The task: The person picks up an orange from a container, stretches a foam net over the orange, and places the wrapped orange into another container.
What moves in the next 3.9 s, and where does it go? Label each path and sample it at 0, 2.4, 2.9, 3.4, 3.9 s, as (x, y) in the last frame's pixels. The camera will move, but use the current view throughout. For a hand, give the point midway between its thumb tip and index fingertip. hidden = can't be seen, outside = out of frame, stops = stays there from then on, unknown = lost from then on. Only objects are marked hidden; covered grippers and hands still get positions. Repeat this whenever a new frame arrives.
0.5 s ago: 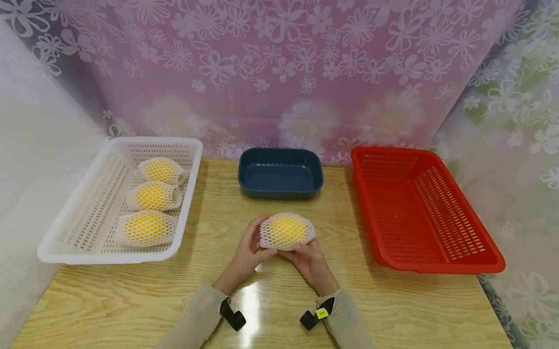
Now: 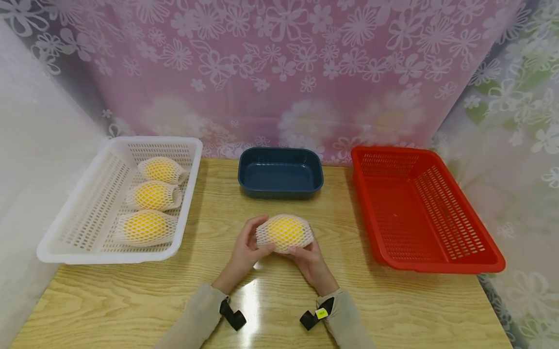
yellow fruit in white foam net: (285, 233) (79, 177) (108, 193) (113, 197) (112, 201)
left hand: (278, 231) (94, 167) (115, 184) (125, 190) (124, 200)

